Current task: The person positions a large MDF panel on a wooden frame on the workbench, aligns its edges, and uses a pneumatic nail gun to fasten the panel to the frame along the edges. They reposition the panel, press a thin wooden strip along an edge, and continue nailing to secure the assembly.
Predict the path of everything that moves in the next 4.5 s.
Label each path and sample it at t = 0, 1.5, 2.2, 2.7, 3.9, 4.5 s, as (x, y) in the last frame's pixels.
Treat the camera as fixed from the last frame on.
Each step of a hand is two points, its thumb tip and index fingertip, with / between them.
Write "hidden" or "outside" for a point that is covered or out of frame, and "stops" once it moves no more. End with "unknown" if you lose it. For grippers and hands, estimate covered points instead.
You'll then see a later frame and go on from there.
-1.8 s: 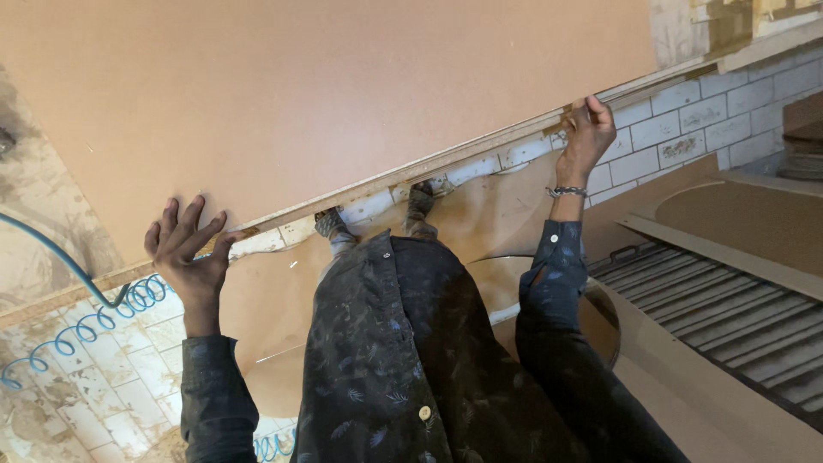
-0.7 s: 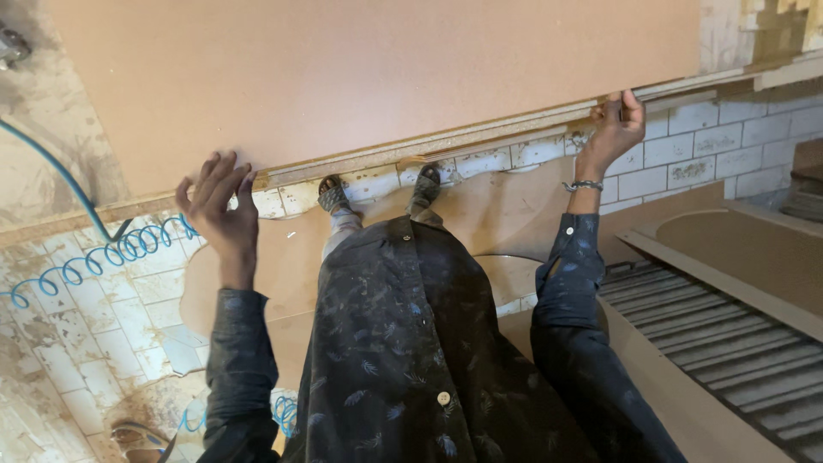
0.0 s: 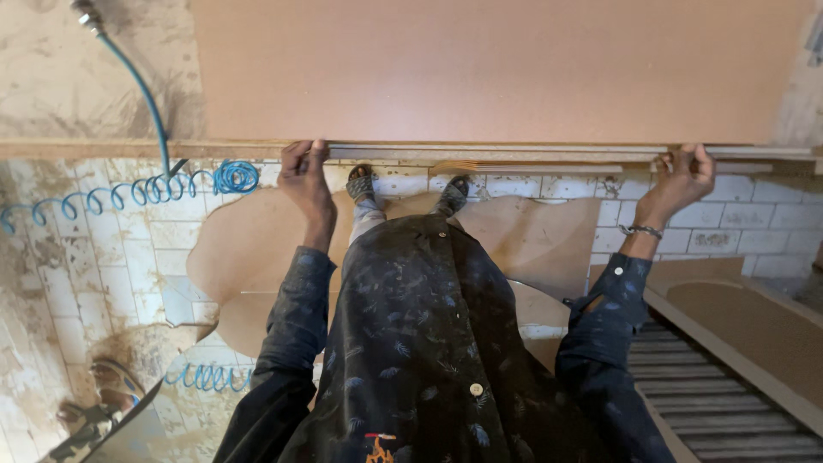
blue pneumatic nail gun: (85, 13) (85, 13) (85, 13) (85, 13) (85, 13) outside
thin particleboard strip: (502, 148) (492, 146) (492, 149) (488, 147) (466, 146) (466, 146)
left hand: (319, 139)/(313, 141) (314, 146)/(307, 144) (308, 148)/(306, 145) (305, 146)/(307, 142) (76, 36)/(48, 25) outside
right hand: (693, 137)/(689, 142) (698, 133)/(687, 145) (699, 131)/(690, 142) (695, 134)/(686, 140) (472, 196)/(461, 192) (444, 216)/(446, 211)

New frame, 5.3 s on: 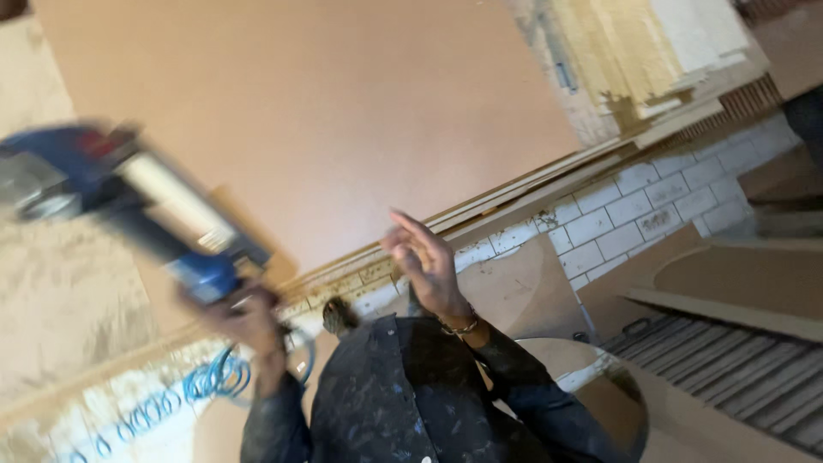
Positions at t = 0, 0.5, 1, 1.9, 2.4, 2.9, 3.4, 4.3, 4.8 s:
blue pneumatic nail gun: (122, 206) (531, 173) (539, 184) (305, 253) (392, 222) (473, 206) (461, 204) (422, 216) (446, 197)
left hand: (252, 287)/(179, 282) (444, 261)/(435, 225) (351, 258)/(350, 228) (250, 301)/(187, 272) (248, 309)/(185, 288) (242, 311)/(187, 296) stops
right hand: (399, 251)/(398, 214) (578, 155)/(526, 170) (560, 153)/(524, 192) (287, 239)/(323, 259) (390, 196)/(401, 233) (489, 172)/(472, 213) (473, 170)/(460, 215) (419, 193)/(432, 227) (450, 177)/(449, 208)

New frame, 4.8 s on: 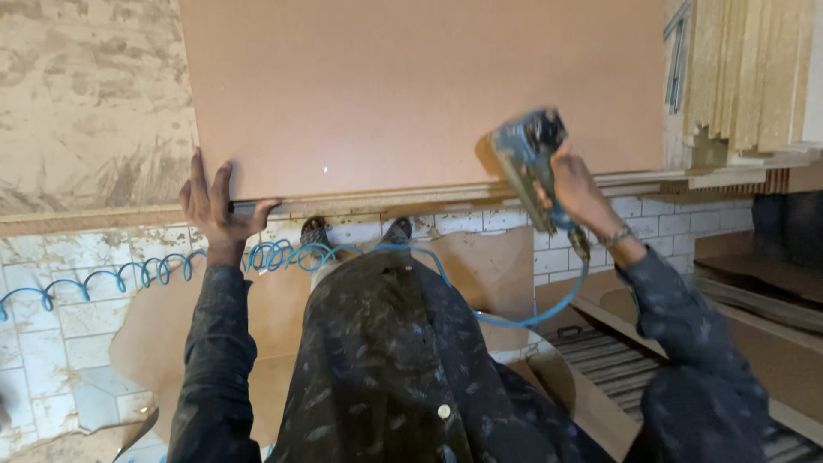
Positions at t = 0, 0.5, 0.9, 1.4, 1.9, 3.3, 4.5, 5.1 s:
blue pneumatic nail gun: (535, 165) (336, 101) outside stops
large brown MDF panel: (424, 90) (424, 90) (424, 90) (431, 56) (436, 90) (575, 73) stops
large brown MDF panel: hidden hidden hidden hidden hidden (559, 199) (488, 238) outside
left hand: (281, 198)/(226, 162) (287, 185)/(239, 141) (231, 219)/(207, 197) (368, 194)/(359, 144) (342, 195)/(343, 153) (384, 260)/(389, 245) (365, 242)/(333, 205) unknown
right hand: (550, 147)/(526, 176) (322, 104)/(330, 103) (183, 63)/(160, 20) (528, 188)/(552, 161) (577, 181)/(595, 143) (468, 228)/(489, 199) (646, 196)/(639, 174) outside

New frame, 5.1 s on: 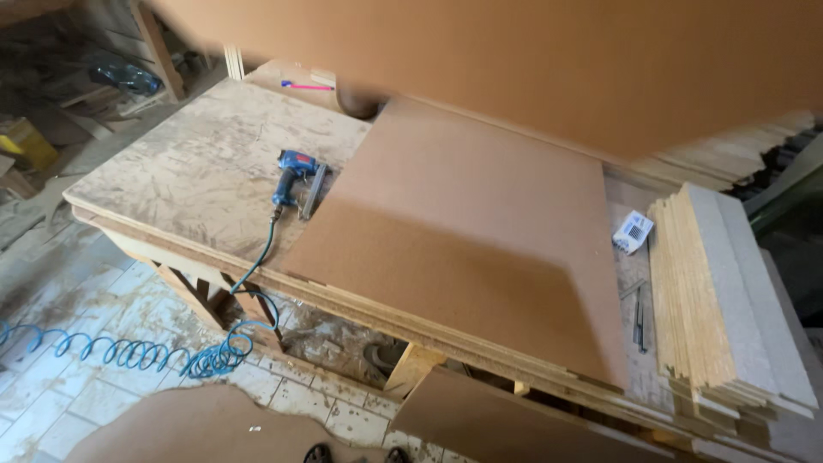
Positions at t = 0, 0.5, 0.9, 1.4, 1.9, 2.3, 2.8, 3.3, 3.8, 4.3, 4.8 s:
large brown MDF panel: (502, 58) (549, 109) (470, 260) (457, 240) (464, 221) (467, 211) (466, 214) (468, 211) (463, 217) (457, 238) (461, 214)
right hand: outside/(821, 193) outside (723, 394)/(686, 367) (642, 393)/(651, 386) (600, 373)/(631, 367) (601, 345)/(633, 341) (597, 337)/(634, 335) (599, 338)/(635, 334) (600, 340)/(633, 334) (602, 337)/(636, 331) (706, 342)/(750, 329)

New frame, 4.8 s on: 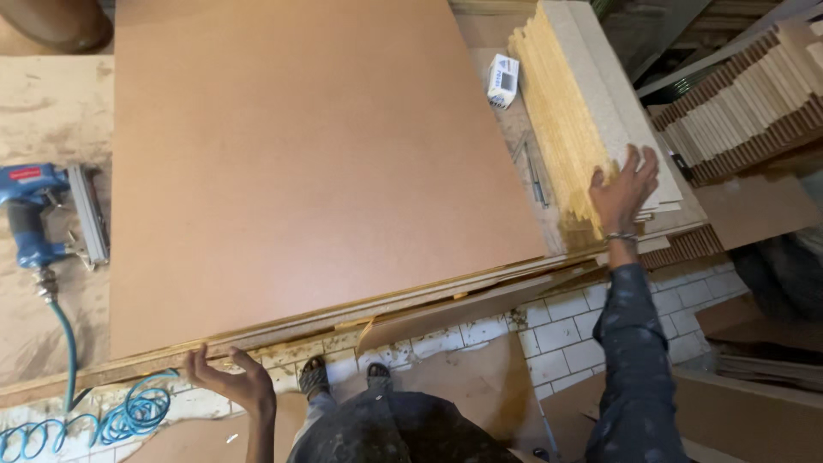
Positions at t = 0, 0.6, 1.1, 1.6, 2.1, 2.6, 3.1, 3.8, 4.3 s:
large brown MDF panel: (309, 154) (309, 154) (309, 154) (309, 154) (308, 175) (319, 182) (317, 188) (304, 193) (308, 204)
thin particleboard strip: (594, 103) (528, 67) (328, 238) (345, 270) (389, 347) (413, 348) (402, 303) (361, 314) (363, 311)
left hand: (233, 348)/(205, 344) (299, 352)/(301, 340) (306, 255)/(298, 230) (317, 253)/(313, 261) (319, 330)/(328, 305) (290, 316)/(312, 297) (295, 314)/(302, 295) (206, 370)/(205, 319) (185, 353)/(211, 322)
right hand: (588, 173)/(621, 147) (548, 178)/(573, 147) (434, 254)/(424, 229) (432, 292)/(427, 292) (419, 357)/(416, 342) (447, 352)/(446, 342) (404, 303)/(399, 306) (509, 280)/(514, 277) (500, 269)/(503, 269)

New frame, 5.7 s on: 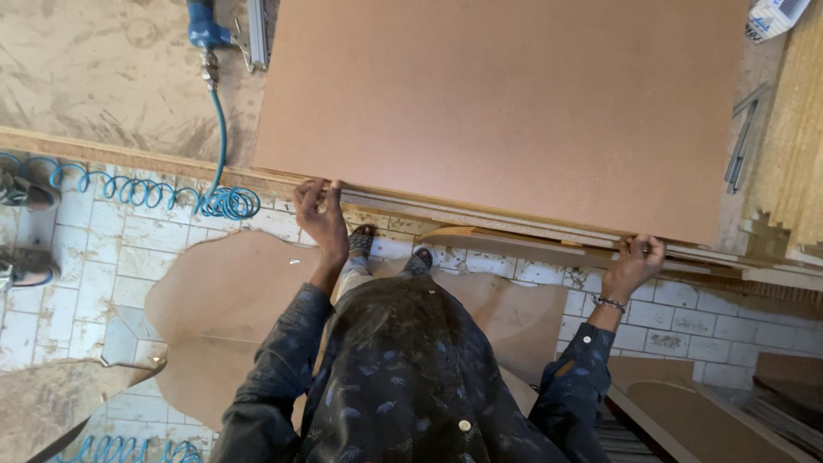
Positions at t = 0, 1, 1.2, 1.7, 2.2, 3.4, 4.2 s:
blue pneumatic nail gun: (225, 26) (225, 26) (225, 26) (225, 26) (225, 26) (225, 26) outside
thin particleboard strip: (482, 215) (477, 217) (478, 215) (478, 214) (487, 215) (507, 218) hidden
left hand: (338, 185)/(326, 180) (326, 184)/(324, 180) (323, 183)/(322, 181) (326, 186)/(321, 186) (412, 197)/(426, 169) (393, 155)/(393, 149) outside
right hand: (644, 228)/(648, 233) (642, 236)/(644, 238) (640, 235)/(643, 238) (642, 236)/(644, 238) (646, 233)/(647, 236) (550, 359)/(514, 340) unknown

